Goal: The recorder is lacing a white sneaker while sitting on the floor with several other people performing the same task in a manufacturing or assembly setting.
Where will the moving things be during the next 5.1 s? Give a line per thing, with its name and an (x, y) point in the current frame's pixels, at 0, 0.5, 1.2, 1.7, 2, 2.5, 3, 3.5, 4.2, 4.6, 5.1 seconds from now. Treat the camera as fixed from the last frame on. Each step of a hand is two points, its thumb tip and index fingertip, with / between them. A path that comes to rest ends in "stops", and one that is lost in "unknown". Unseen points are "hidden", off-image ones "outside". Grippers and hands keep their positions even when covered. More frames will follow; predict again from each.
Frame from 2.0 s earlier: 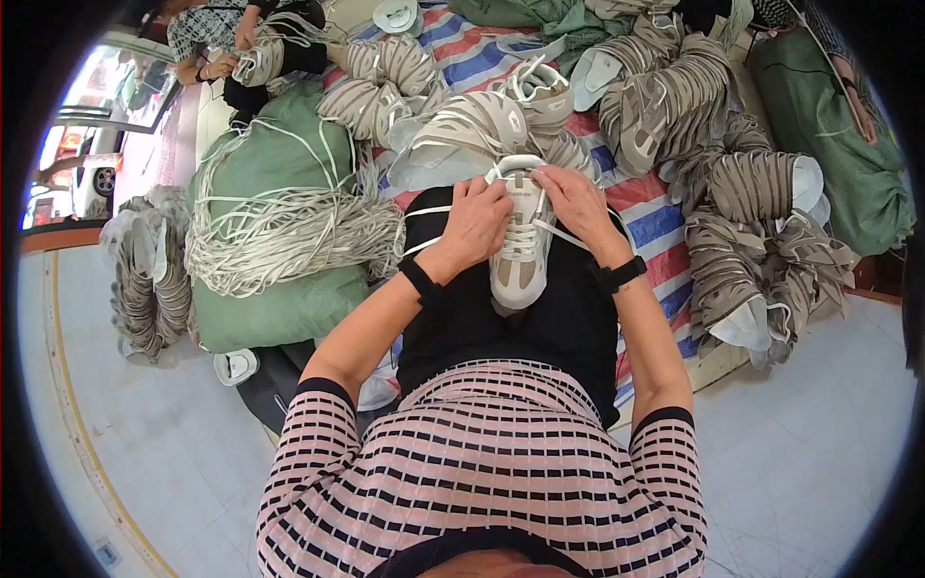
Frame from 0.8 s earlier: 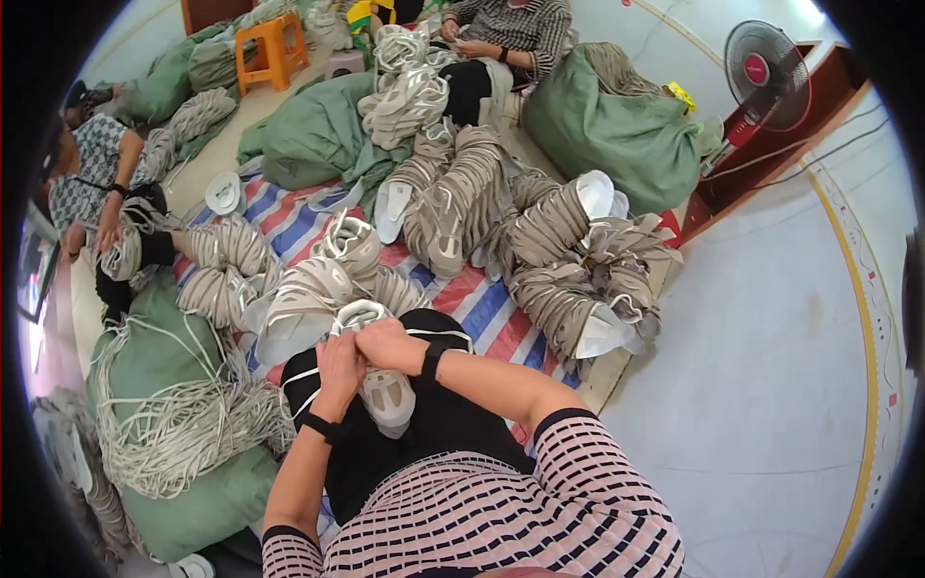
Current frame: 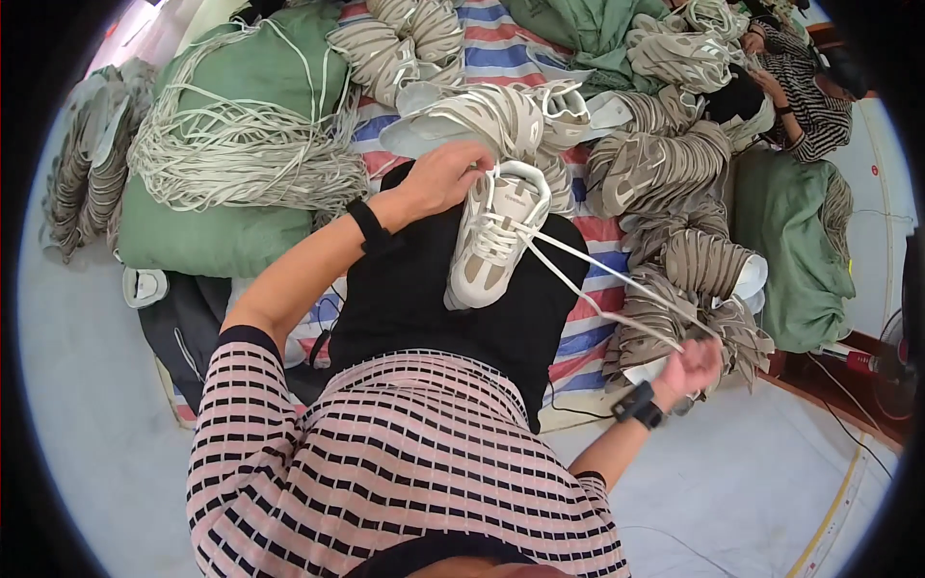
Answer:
white shoelace: (523, 234) (519, 236) (511, 227) (508, 233) (508, 235) (533, 232) (497, 240) (507, 228) (516, 233) (503, 234) (505, 232)
left hand: (478, 176)/(488, 164) (491, 217)/(498, 210) (502, 222)/(503, 216) (493, 228)/(495, 221) (502, 216)/(507, 204) (534, 227)/(535, 218) outside/(419, 574) (503, 221)/(519, 208) (479, 289)/(478, 280) (479, 298)/(477, 286) (476, 296)/(475, 285)
right hand: (713, 348)/(710, 351) (619, 258)/(616, 251) (520, 231)/(529, 222) (512, 236)/(517, 234) (529, 220)/(532, 230) (560, 226)/(552, 235) (519, 228)/(528, 238) (507, 227)/(514, 235) (541, 211)/(533, 208) (532, 220)/(532, 214) (534, 224)/(537, 226)

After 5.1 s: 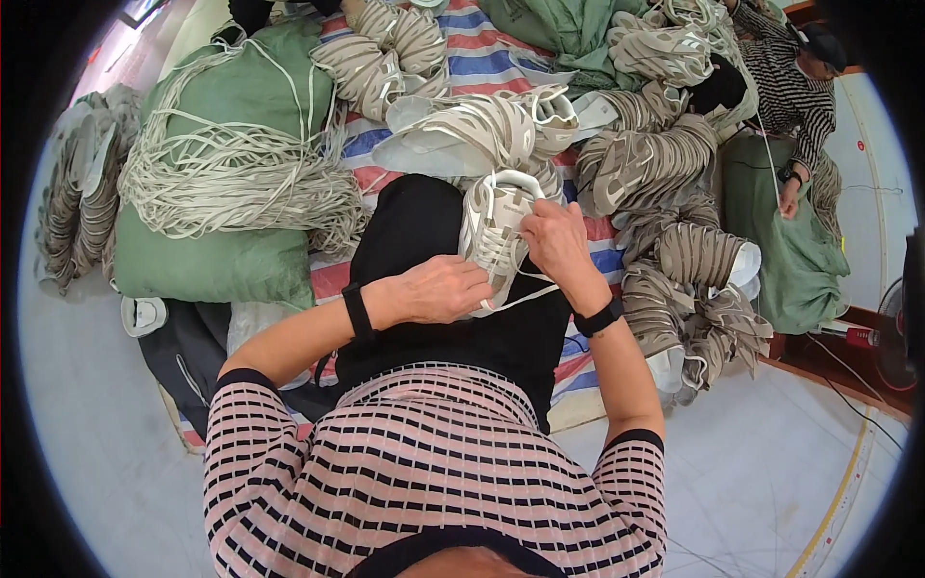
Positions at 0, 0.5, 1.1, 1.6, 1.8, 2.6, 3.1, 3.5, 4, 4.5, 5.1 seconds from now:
white shoelace: (499, 241) (503, 247) (494, 241) (477, 221) (464, 222) (489, 244) (492, 251) (491, 251) (492, 248) (490, 237) (477, 224)
left hand: (475, 307)/(474, 296) (489, 262)/(500, 251) (481, 225)/(483, 219) (330, 175)/(326, 168) (170, 213)/(166, 219) (307, 194)/(305, 185) (493, 233)/(498, 221) (490, 228)/(490, 217) (476, 247)/(479, 241) (423, 201)/(429, 195) (325, 157)/(337, 136)
right hand: (527, 231)/(530, 232) (515, 233)/(518, 232) (508, 234)/(510, 233) (498, 242)/(496, 226) (453, 268)/(454, 258) (416, 355)/(404, 342) (527, 224)/(530, 222) (519, 229)/(523, 234) (512, 236)/(518, 238) (516, 238)/(523, 238) (508, 245)/(509, 224)

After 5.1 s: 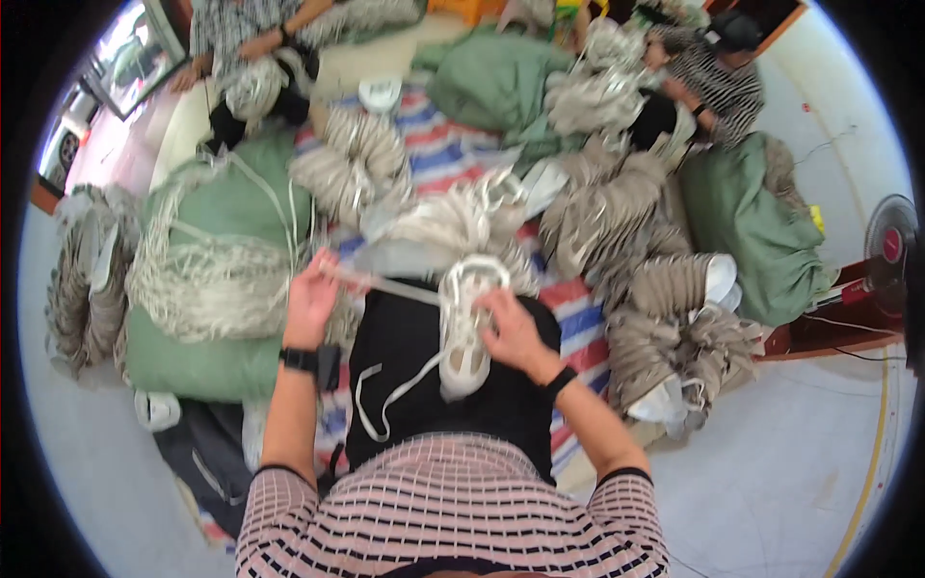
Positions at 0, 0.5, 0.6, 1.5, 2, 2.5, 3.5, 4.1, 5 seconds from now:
white shoelace: (452, 312) (463, 314) (463, 313) (482, 321) (474, 325) (469, 316) (468, 324) (470, 309) (469, 316)
left hand: (311, 268)/(318, 248) (234, 307)/(235, 297) (228, 317)/(228, 307) (421, 334)/(418, 305) (347, 288)/(355, 277) (226, 329)/(226, 318) (443, 316)/(444, 308) (451, 306)/(455, 300) (445, 309)/(446, 295)
right hand: (484, 325)/(480, 307) (498, 302)/(494, 301) (551, 284)/(537, 288) (647, 402)/(645, 407) (638, 395)/(635, 396) (592, 292)/(583, 297) (470, 307)/(467, 298) (471, 303)/(461, 296) (466, 310)/(460, 302)

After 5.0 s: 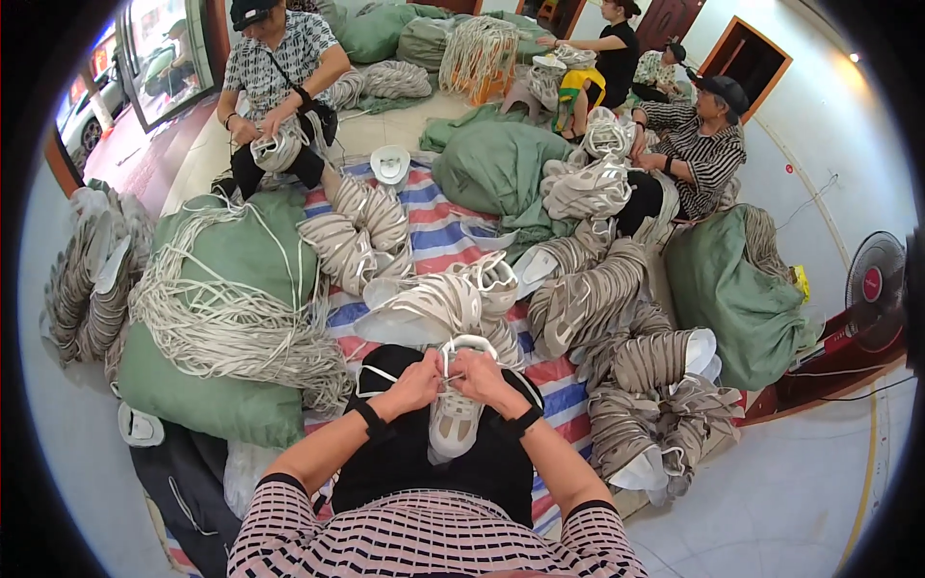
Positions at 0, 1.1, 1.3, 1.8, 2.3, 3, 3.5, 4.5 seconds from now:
white shoelace: (458, 387) (479, 384) (486, 382) (461, 387) (461, 392) (466, 394) (460, 396) (446, 374)
left hand: (436, 379)/(438, 367) (442, 382)/(442, 373) (454, 376)/(459, 366) (391, 318)/(393, 325) (453, 361)/(447, 358) (463, 382)/(471, 376) (469, 386)/(468, 381) (254, 233)/(257, 231)
right hand: (455, 382)/(450, 374) (694, 358)/(692, 352) (685, 361)/(680, 358) (508, 367)/(505, 360) (482, 394)/(481, 400) (482, 386)/(479, 394) (473, 389)/(487, 349) (483, 382)/(481, 378)

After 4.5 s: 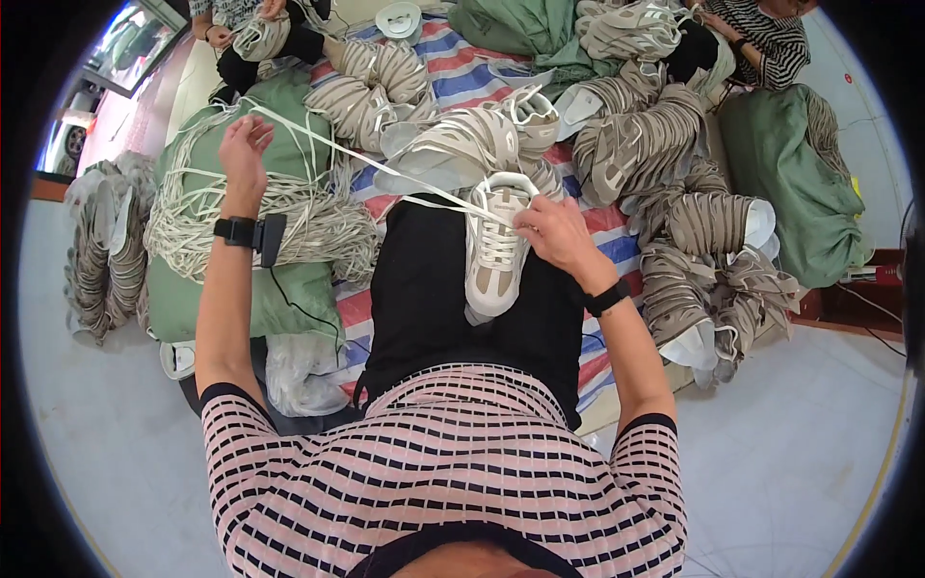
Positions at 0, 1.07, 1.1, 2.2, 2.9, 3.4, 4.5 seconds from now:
white shoelace: (483, 218) (484, 213) (485, 214) (467, 204) (505, 231) stops
left hand: (248, 116)/(252, 114) (310, 78)/(319, 78) (311, 78)/(319, 78) (241, 140)/(249, 126) (452, 212)/(448, 211) (414, 202)/(411, 199) (478, 219)/(477, 221)
right hand: (526, 227)/(523, 222) (522, 235)/(520, 227) (522, 234)/(520, 225) (472, 236)/(469, 220) (718, 293)/(713, 286) (616, 199)/(606, 197) (504, 213)/(496, 208)

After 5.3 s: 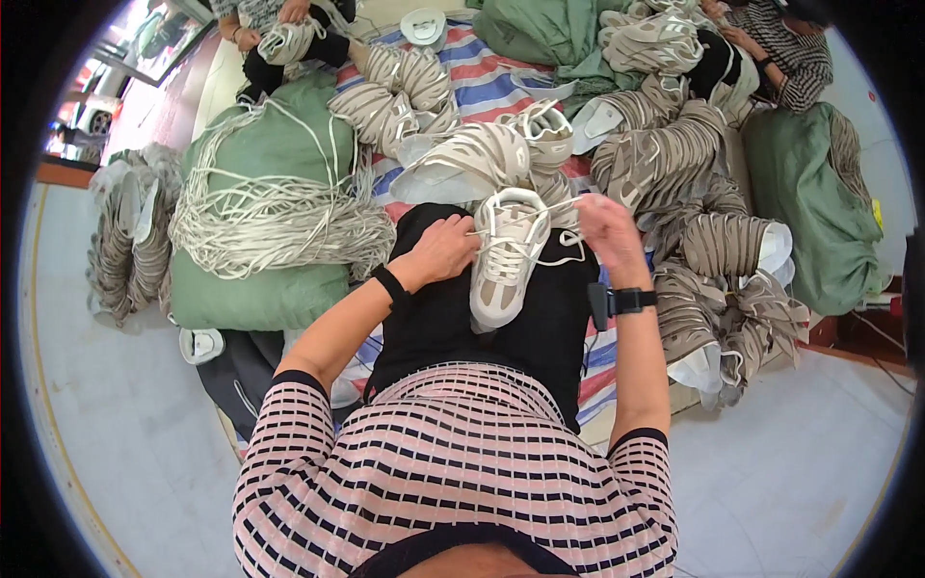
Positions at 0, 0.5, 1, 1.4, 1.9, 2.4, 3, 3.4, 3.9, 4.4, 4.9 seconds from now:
left hand: (478, 253)/(471, 243) (485, 233)/(499, 215) (479, 259)/(493, 247) (475, 232)/(493, 225) (483, 226)/(495, 217) (496, 242)/(501, 238) (493, 244)/(499, 240) (513, 242)/(515, 228) (486, 220)/(481, 211) (420, 166)/(415, 179) (520, 241)/(521, 236)
right hand: (593, 204)/(586, 204) (622, 233)/(614, 239) (521, 234)/(525, 235) (521, 256)/(531, 246) (568, 214)/(574, 211) (562, 264)/(558, 259) (545, 251)/(539, 258) (542, 260)/(544, 267) (537, 254)/(540, 264) (535, 255)/(544, 258) (539, 249)/(544, 250)

